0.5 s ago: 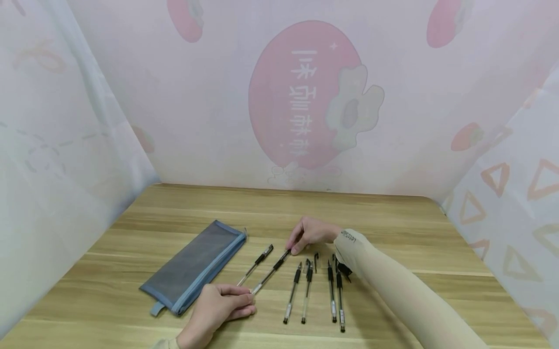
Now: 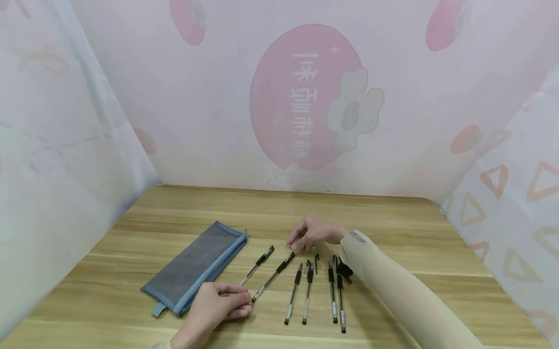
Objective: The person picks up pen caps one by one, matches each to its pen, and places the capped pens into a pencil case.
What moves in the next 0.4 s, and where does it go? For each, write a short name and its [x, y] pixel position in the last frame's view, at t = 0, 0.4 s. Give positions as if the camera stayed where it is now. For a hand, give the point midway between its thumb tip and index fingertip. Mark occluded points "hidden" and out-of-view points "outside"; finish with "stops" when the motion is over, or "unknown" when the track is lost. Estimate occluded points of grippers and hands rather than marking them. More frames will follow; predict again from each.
left hand: [243, 293] [254, 280]

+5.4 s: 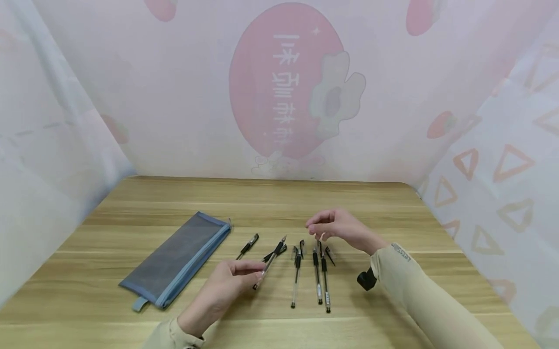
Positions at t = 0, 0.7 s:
right hand: [301, 229] [288, 237]

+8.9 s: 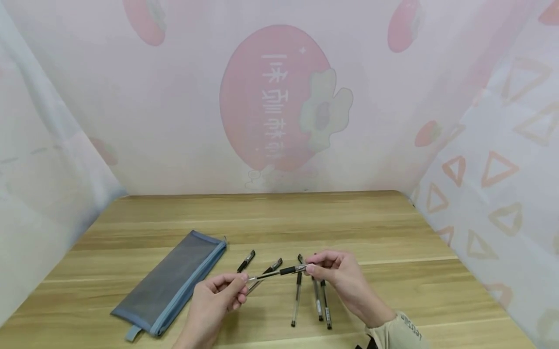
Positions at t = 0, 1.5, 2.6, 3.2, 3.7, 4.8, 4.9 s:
clear pen cap with black clip: [302, 268] [302, 272] [302, 271] [301, 270] [299, 258] [291, 257] [291, 257]
left hand: [242, 277] [242, 280] [244, 281] [243, 277] [252, 285] [259, 304] [259, 303]
right hand: [298, 266] [297, 271] [298, 270] [296, 269] [296, 255] [287, 252] [287, 252]

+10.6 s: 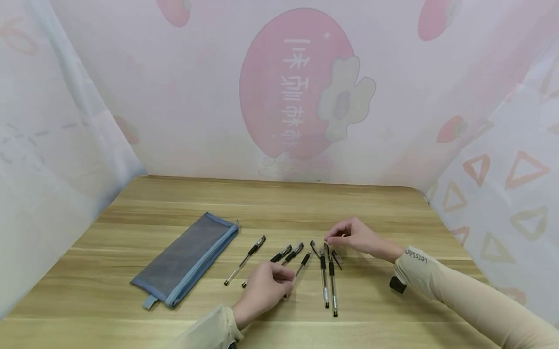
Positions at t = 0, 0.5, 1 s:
black gel pen: [299, 271] [297, 264] [293, 260]
left hand: [287, 281] [286, 274] [283, 269]

